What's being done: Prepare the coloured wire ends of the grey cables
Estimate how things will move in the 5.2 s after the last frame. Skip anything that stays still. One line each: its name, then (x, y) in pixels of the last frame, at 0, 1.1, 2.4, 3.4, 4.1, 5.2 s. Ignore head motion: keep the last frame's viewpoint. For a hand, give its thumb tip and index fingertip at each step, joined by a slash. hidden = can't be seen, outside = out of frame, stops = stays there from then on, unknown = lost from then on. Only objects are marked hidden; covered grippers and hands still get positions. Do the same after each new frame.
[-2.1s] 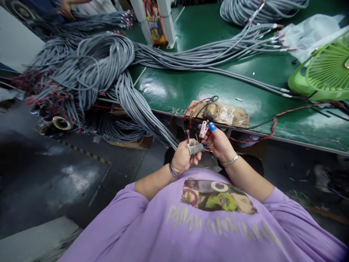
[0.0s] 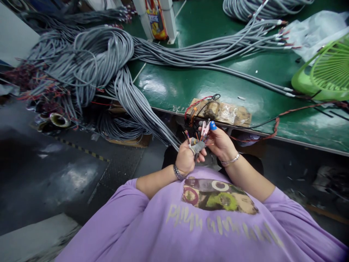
right hand: (211, 119)/(204, 126) (214, 117)/(199, 126) (211, 122)/(205, 129) (212, 121)/(200, 124) (219, 125)/(203, 136) (202, 143)/(206, 147)

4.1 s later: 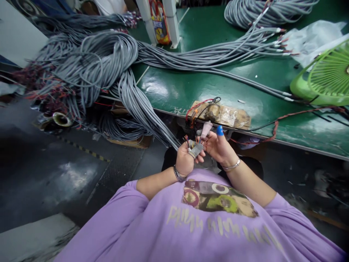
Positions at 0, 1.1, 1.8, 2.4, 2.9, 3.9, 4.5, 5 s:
right hand: (219, 126)/(203, 137) (202, 144)/(207, 148) (209, 136)/(209, 141) (202, 144)/(206, 147) (200, 142)/(204, 147) (213, 121)/(202, 131) (219, 119)/(203, 132) (212, 121)/(204, 131)

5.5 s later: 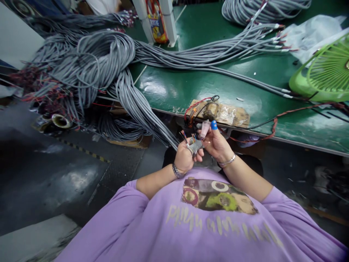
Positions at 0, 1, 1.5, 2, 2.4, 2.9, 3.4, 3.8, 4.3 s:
left hand: (202, 141)/(198, 146) (203, 139)/(199, 144) (204, 139)/(200, 145) (200, 144)/(196, 149) (204, 148)/(201, 152) (200, 144)/(197, 148) (196, 141)/(194, 147) (199, 141)/(197, 146) (203, 138)/(200, 143)
right hand: (214, 118)/(203, 129) (212, 122)/(208, 132) (213, 119)/(201, 129) (207, 141)/(204, 144) (202, 143)/(203, 145) (201, 145)/(203, 145) (200, 151)/(201, 150) (216, 121)/(205, 133) (211, 122)/(202, 133)

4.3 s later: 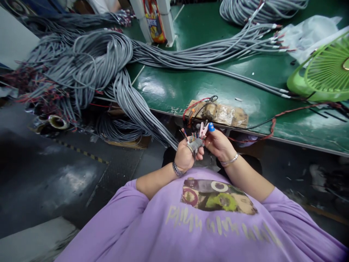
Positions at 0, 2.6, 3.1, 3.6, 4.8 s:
left hand: (202, 139)/(199, 144) (198, 140)/(196, 145) (199, 138)/(197, 142) (198, 141)/(195, 145) (199, 147)/(198, 142)

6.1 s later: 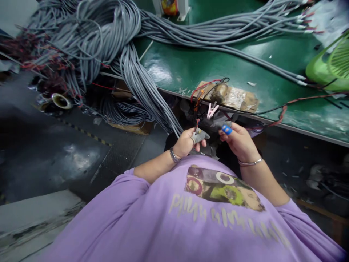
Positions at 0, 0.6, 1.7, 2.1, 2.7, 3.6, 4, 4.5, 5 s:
left hand: (207, 134)/(205, 138) (211, 139)/(204, 137) (203, 128)/(200, 132) (200, 126)/(198, 130) (204, 128)/(200, 133) (208, 128)/(203, 133) (207, 131)/(201, 135) (207, 126)/(201, 131) (205, 128)/(200, 134)
right hand: (223, 128)/(221, 128) (208, 131)/(209, 130) (203, 127)/(206, 129) (201, 131)/(205, 132) (224, 107)/(214, 117) (224, 98)/(207, 111) (221, 100)/(208, 112) (216, 100)/(209, 110) (224, 99)/(208, 112)

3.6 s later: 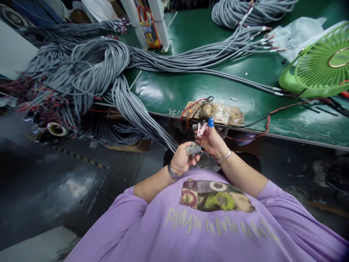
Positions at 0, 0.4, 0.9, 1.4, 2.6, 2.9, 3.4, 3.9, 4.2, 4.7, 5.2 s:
left hand: (201, 147)/(197, 151) (200, 150)/(196, 154) (199, 145)/(195, 150) (198, 147)/(194, 152) (197, 146)/(194, 151) (195, 145)/(193, 149) (196, 143)/(194, 147) (193, 145)/(191, 149) (194, 142)/(192, 146) (194, 141)/(192, 145) (196, 142)/(194, 147)
right hand: (211, 116)/(199, 128) (209, 118)/(199, 130) (205, 118)/(200, 127) (212, 117)/(199, 130) (212, 118)/(199, 129) (206, 121)/(200, 129) (205, 120)/(200, 127) (212, 117)/(200, 129) (205, 120)/(201, 128) stops

